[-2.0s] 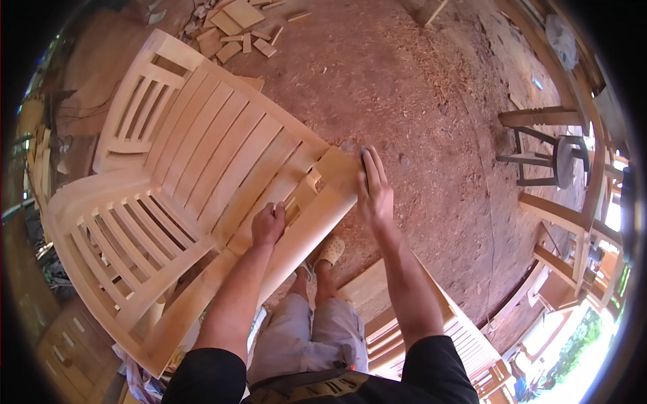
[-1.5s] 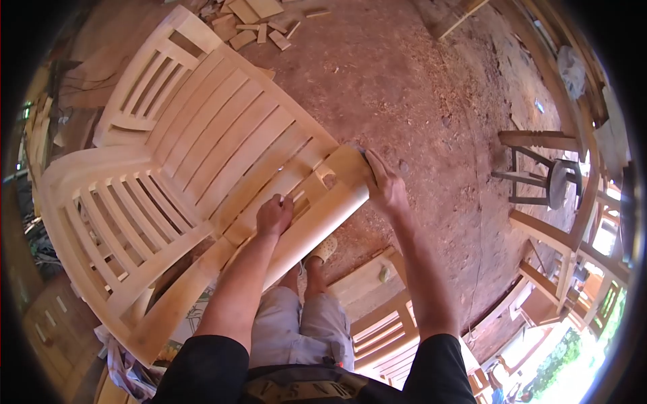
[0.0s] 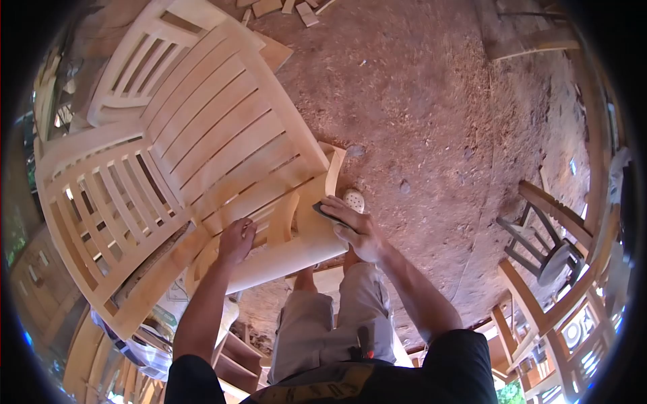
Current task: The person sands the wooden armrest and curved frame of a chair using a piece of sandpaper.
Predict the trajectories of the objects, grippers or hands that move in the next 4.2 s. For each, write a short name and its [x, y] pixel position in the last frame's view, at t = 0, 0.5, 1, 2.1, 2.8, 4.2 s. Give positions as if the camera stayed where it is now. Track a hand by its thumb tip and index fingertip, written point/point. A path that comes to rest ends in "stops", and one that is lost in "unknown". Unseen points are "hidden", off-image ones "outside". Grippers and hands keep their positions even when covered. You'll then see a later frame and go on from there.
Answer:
dark folded sandpaper: [327, 212] [333, 177] [333, 185] [329, 196] [342, 250] [353, 192]
left hand: [254, 226]/[250, 223] [288, 240]/[277, 225] stops
right hand: [337, 227]/[327, 207] [338, 190]/[329, 176] [336, 194]/[326, 178] [339, 200]/[323, 185] [351, 262]/[340, 246] [344, 191]/[339, 188]

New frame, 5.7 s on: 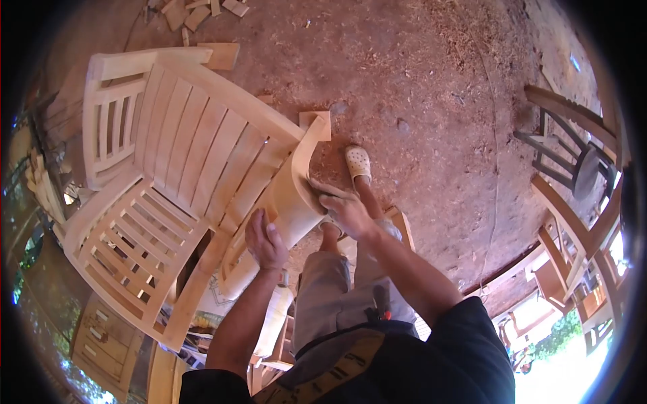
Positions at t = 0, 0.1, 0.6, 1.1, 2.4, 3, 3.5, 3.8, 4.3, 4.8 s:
dark folded sandpaper: [319, 191] [328, 204] [318, 150] [330, 213] [396, 169] [344, 192] [357, 186] [337, 183] [333, 202] [352, 221]
left hand: [273, 224]/[262, 211] [272, 223]/[261, 210] [273, 224]/[262, 210] [273, 224]/[262, 212] [272, 224]/[261, 213] [271, 222]/[261, 213] [275, 223]/[262, 213] [273, 226]/[260, 216] [271, 226]/[258, 218] [320, 218]/[317, 207]
right hand: [324, 199]/[313, 183] [342, 212]/[326, 200] [311, 155]/[309, 148] [341, 225]/[329, 206] [386, 191]/[389, 171] [340, 195]/[344, 173] [380, 184]/[368, 173] [350, 188]/[345, 170] [345, 203]/[336, 184] [373, 221]/[364, 200]

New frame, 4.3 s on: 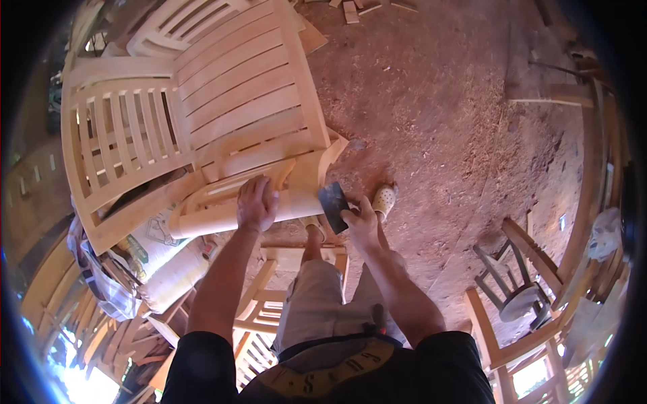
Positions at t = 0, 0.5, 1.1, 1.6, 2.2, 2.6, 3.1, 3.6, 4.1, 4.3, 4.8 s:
dark folded sandpaper: [336, 207] [358, 224] [364, 232] [371, 233] [352, 262] [358, 224] [332, 206] [338, 211] stops
left hand: [275, 194]/[267, 180] [340, 208]/[341, 200] [344, 213]/[344, 209] [355, 202]/[351, 201] [348, 241]/[354, 247] [298, 204]/[294, 197] [292, 187]/[284, 182] stops
right hand: [345, 213]/[346, 196] [370, 234]/[375, 215] [374, 240]/[381, 225] [379, 241]/[387, 225] [360, 282]/[365, 260] [360, 230]/[361, 219] [329, 220]/[333, 199] [332, 229]/[333, 210] [331, 226]/[333, 207] [330, 222]/[335, 199] [331, 222]/[334, 201]

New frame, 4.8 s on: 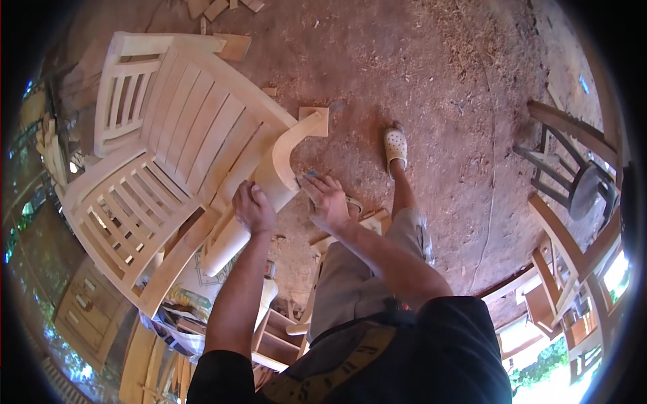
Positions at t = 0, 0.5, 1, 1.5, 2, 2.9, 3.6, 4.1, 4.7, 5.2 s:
dark folded sandpaper: [309, 179] [310, 183] [306, 184] [299, 182] [278, 165] [294, 183] [292, 174] [299, 182] [291, 165] [304, 186]
right hand: [312, 198]/[300, 177] [314, 202]/[302, 179] [310, 203]/[295, 185] [303, 204]/[287, 183] [278, 180]/[270, 158] [292, 205]/[284, 183] [288, 191]/[280, 176] [297, 199]/[289, 182] [289, 180]/[282, 163] [304, 202]/[296, 188]

